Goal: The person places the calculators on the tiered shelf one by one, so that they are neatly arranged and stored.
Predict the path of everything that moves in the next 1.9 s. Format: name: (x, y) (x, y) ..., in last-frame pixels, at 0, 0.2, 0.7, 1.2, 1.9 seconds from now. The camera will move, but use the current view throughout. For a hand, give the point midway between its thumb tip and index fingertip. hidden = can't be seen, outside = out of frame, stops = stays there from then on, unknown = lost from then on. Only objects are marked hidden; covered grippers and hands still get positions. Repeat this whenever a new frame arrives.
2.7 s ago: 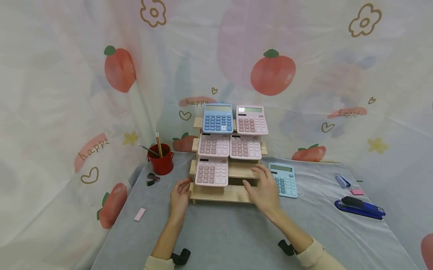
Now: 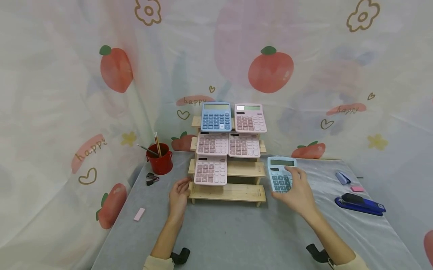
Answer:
light blue calculator: (283, 176) (278, 180) (260, 180) (247, 174) (244, 170)
right hand: (282, 181) (277, 185) (257, 188) (242, 181) (237, 173)

